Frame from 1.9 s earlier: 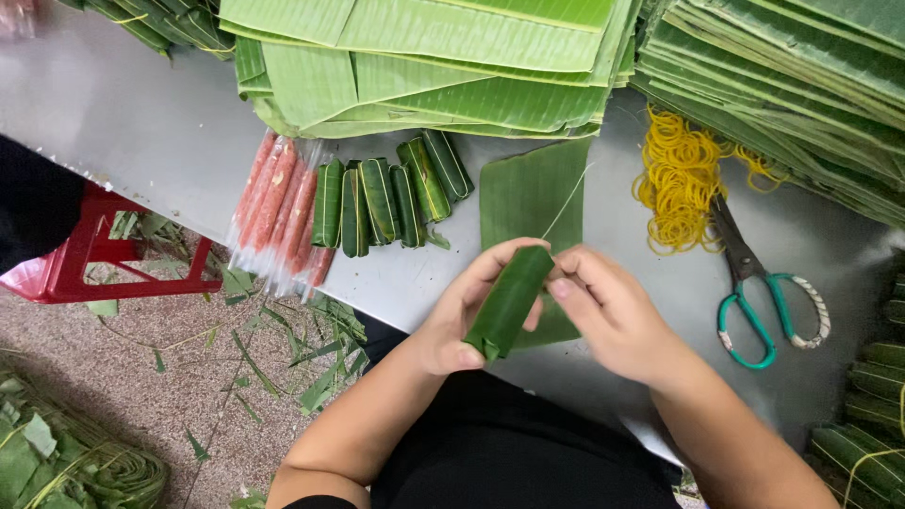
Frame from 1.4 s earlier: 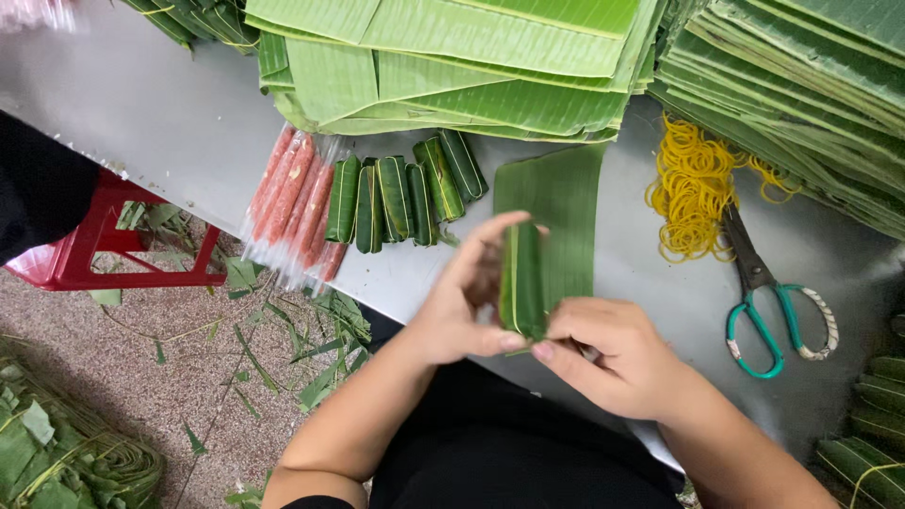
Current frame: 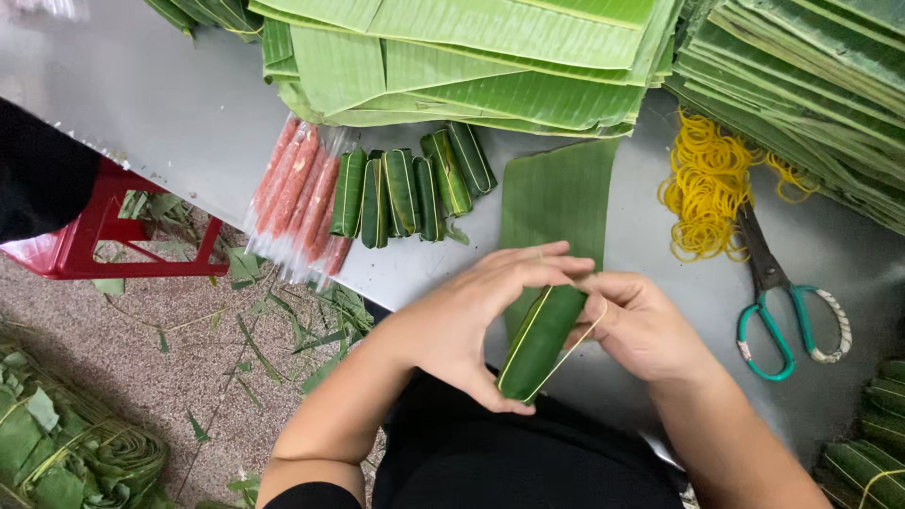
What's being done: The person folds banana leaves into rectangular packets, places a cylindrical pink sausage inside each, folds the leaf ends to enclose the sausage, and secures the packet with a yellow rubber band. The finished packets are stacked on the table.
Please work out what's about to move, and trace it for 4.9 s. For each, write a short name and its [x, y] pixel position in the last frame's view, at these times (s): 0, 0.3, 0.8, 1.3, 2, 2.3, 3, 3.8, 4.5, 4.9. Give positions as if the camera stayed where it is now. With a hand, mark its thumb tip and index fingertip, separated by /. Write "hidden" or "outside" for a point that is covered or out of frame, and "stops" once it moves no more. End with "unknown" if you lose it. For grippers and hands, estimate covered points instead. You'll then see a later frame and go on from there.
dark green banana leaf packet: [540, 342] [507, 302] [443, 169] [442, 177] stops
yellow rubber band: [573, 346] [515, 298] [444, 164] [449, 179] stops
large light green banana leaf: [566, 11] [566, 11] [529, 3] [778, 26] [595, 126] [592, 179] [853, 144] [835, 270] [611, 267] [530, 197]
light green banana leaf wrapper: hidden hidden hidden hidden hidden hidden [551, 229] [546, 233] [549, 245] [551, 251]
left hand: [525, 414]/[564, 281] [496, 359]/[511, 230] [436, 252]/[455, 182] [487, 248]/[508, 201] [403, 205]/[415, 175] [313, 196]/[328, 155] [485, 249]/[500, 223] [517, 262]/[549, 240] [498, 243]/[566, 248] [468, 237]/[495, 223]
right hand: [590, 295]/[551, 295] [575, 254]/[553, 255] [570, 25]/[592, 6] [816, 52]/[843, 29] [707, 182]/[656, 165] [793, 237]/[742, 202] [653, 245]/[614, 232] [587, 298]/[619, 296] [504, 501]/[522, 482] [614, 288]/[587, 308]

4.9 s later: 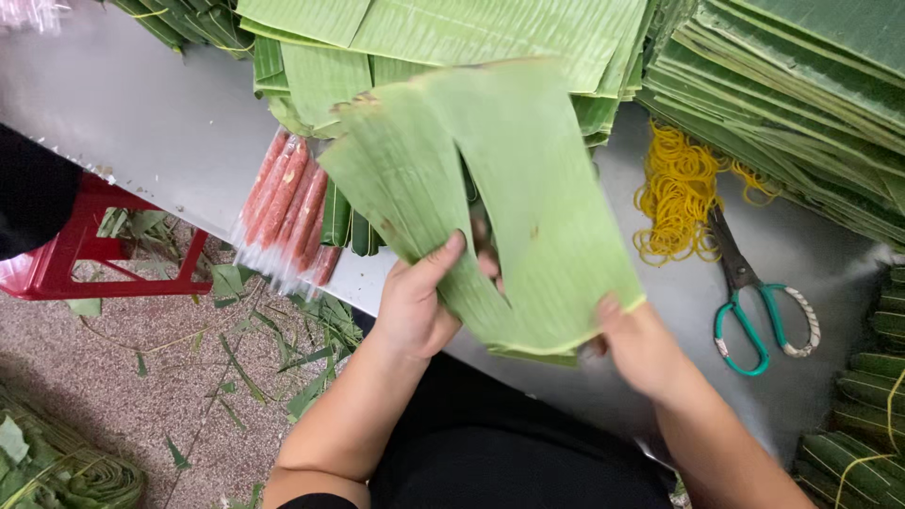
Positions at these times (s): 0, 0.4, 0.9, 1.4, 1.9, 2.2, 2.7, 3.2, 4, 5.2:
large light green banana leaf: [516, 205] [752, 226] [523, 209] [473, 225] [431, 233] [351, 223] [446, 236] [378, 230] [538, 254] [565, 235]
light green banana leaf strips: hidden hidden hidden hidden hidden hidden hidden [598, 128] [557, 48] [557, 48]
thin banana leaf rib strip: hidden hidden hidden hidden hidden [625, 232] [158, 481] hidden hidden hidden
left hand: [457, 243]/[483, 230] [311, 199]/[340, 188] [473, 265]/[488, 233] [421, 216]/[453, 214] [452, 229]/[461, 223] [350, 212]/[368, 200] [430, 218]/[459, 206] [427, 248]/[428, 218] [515, 308]/[526, 293] [338, 208]/[324, 184]
right hand: [598, 292]/[573, 312] [713, 249]/[698, 218] [567, 284]/[558, 265] [588, 278]/[564, 313] [530, 334]/[541, 362] [713, 222]/[696, 242] [357, 399]/[313, 325] [585, 231]/[595, 212] [575, 193]/[588, 147] [567, 301]/[548, 266]

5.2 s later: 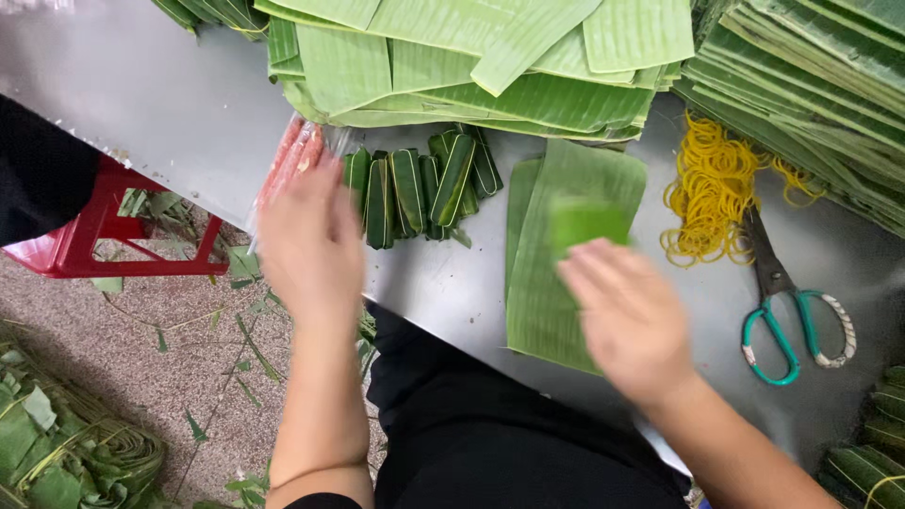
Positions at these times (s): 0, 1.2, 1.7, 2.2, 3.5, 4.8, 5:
large light green banana leaf: [587, 233] [557, 258] [564, 261] [562, 265] [564, 257] [573, 272] hidden
light green banana leaf wrapper: [559, 269] [559, 269] [559, 269] [559, 269] [559, 269] [574, 248] [574, 247]
pink sausage in plastic: hidden [464, 268] [554, 291] [555, 292] hidden hidden hidden
left hand: [353, 200]/[340, 175] [465, 297]/[448, 259] [515, 276]/[532, 271] [527, 284]/[510, 288] [543, 320]/[547, 298] [559, 277]/[552, 259] [557, 267]/[553, 248]
right hand: [587, 301]/[568, 265] [550, 319]/[537, 280] [600, 308]/[586, 319] [586, 301]/[613, 323] [584, 294]/[578, 267] [579, 289]/[578, 265] [574, 286]/[574, 259]

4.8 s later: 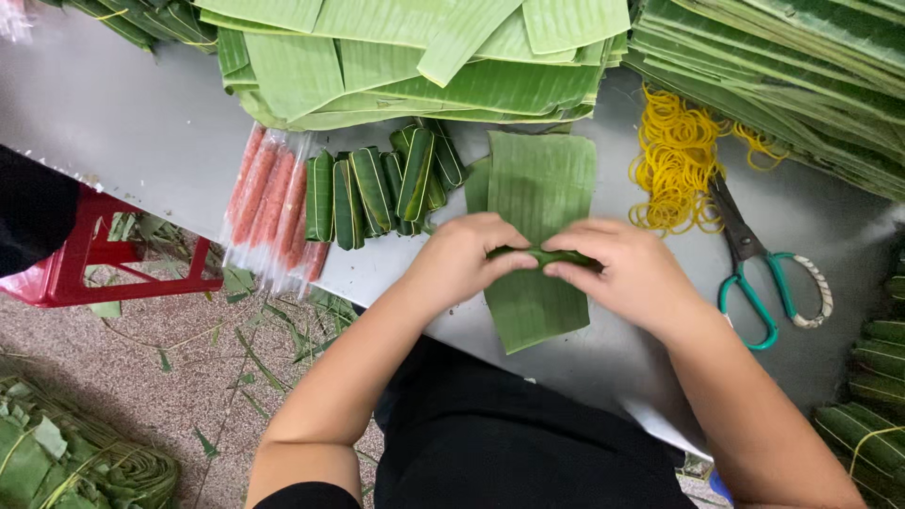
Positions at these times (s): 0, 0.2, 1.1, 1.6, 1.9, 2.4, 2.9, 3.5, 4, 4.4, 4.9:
light green banana leaf wrapper: [539, 233] [539, 233] [534, 155] [519, 230] [496, 284] [537, 306] [518, 298] [526, 318] [532, 334] [540, 343] [545, 322]
left hand: [532, 264]/[524, 247] [529, 254]/[523, 236] [511, 176]/[516, 133] [525, 254]/[519, 194] [504, 305]/[517, 257] [521, 378]/[524, 235] [532, 340]/[532, 265] [499, 331]/[569, 332] [529, 385]/[533, 269] [530, 375]/[548, 300] [548, 369]/[541, 273]
right hand: [553, 274]/[550, 250] [548, 272]/[544, 245] [555, 188]/[545, 152] [551, 250]/[550, 183] [535, 331]/[530, 252] [532, 365]/[552, 265] [529, 348]/[518, 292] [518, 351]/[521, 328] [550, 296]/[535, 273] [558, 313]/[541, 302] [581, 253]/[549, 256]

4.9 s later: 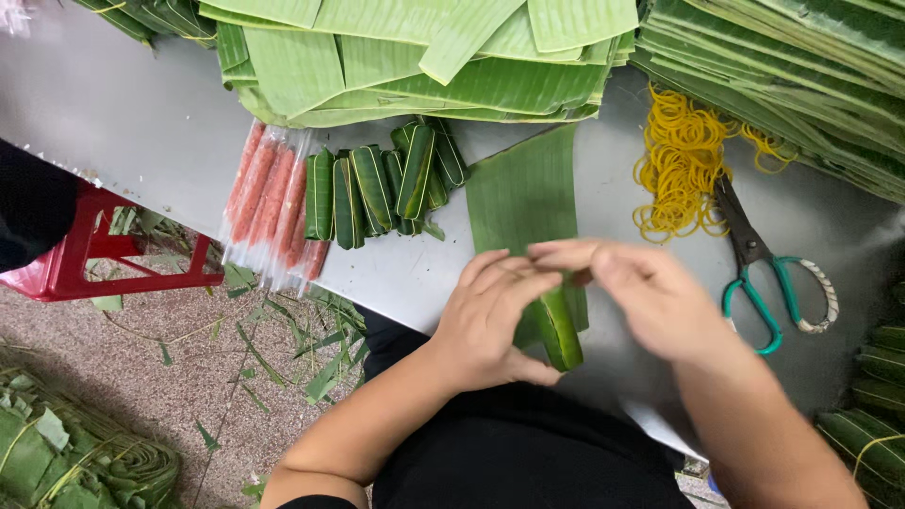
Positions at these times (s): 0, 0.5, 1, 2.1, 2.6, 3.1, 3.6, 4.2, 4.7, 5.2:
light green banana leaf wrapper: [557, 325] [540, 314] [499, 321] [460, 295] [511, 268] [487, 341] [363, 204] [355, 194] stops
yellow rubber band: hidden hidden [540, 288] [479, 319] [539, 296] [499, 343] [356, 182] [360, 194] stops
light green banana leaf strips: [525, 27] [525, 27] [525, 27] [525, 27] [525, 27] [525, 27] [511, 27] [459, 199] [563, 288] [528, 355]
left hand: [555, 371]/[552, 275] [545, 364]/[534, 259] [507, 410]/[528, 267] [498, 330]/[405, 243] [541, 323]/[487, 218] [476, 404]/[496, 270] [390, 252]/[354, 174] [410, 228]/[443, 158] [536, 302]/[558, 296] [540, 319]/[553, 307]
right hand: [593, 255]/[559, 257] [730, 174]/[735, 166] [562, 278]/[555, 281] [604, 318]/[557, 300] [535, 329]/[513, 276] [532, 278]/[504, 269] [551, 60]/outside [507, 232]/[482, 199] [566, 257]/[564, 226] [526, 327]/[544, 290]

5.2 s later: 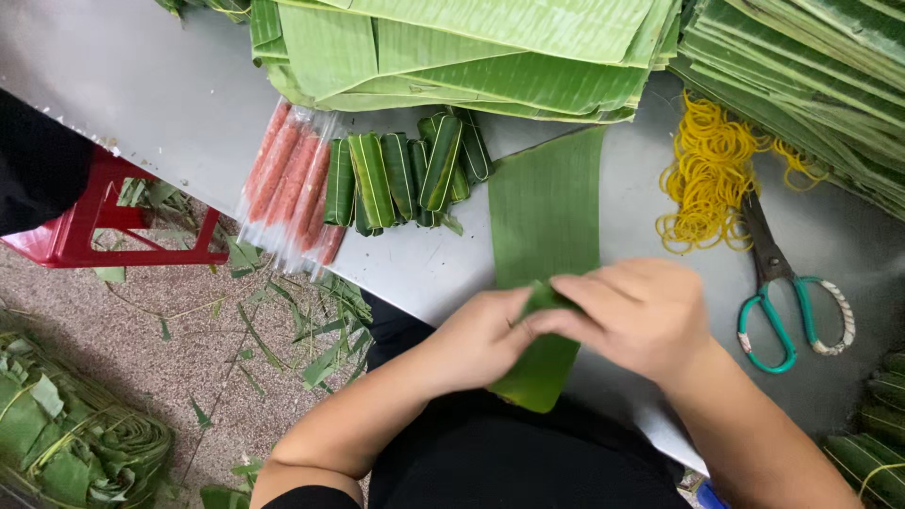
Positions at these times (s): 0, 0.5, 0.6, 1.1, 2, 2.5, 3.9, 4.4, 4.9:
dark green banana leaf sheet: [546, 219] [546, 219] [546, 219] [546, 219] [546, 219] [546, 219] [563, 204] [561, 210] [548, 216]
pink sausage in plastic: hidden hidden hidden [264, 161] [539, 274] [539, 274] hidden hidden hidden
light green banana leaf strips: [537, 353] [558, 256] [571, 229] [539, 244] [538, 239] [539, 236] [551, 251] [556, 254] hidden
left hand: [551, 318]/[564, 307] [466, 270]/[460, 256] [358, 202]/[346, 186] [283, 174]/[253, 164] [503, 276]/[485, 292] [527, 305]/[526, 275] [536, 304]/[547, 287] [550, 306]/[556, 276] [537, 281]/[538, 264]
right hand: [539, 326]/[560, 290] [563, 298]/[554, 274] [556, 300]/[532, 275] [526, 317]/[508, 283] [572, 276]/[589, 290] [566, 301]/[559, 269] [572, 302]/[564, 269] [571, 310]/[564, 276] [561, 290]/[554, 259]

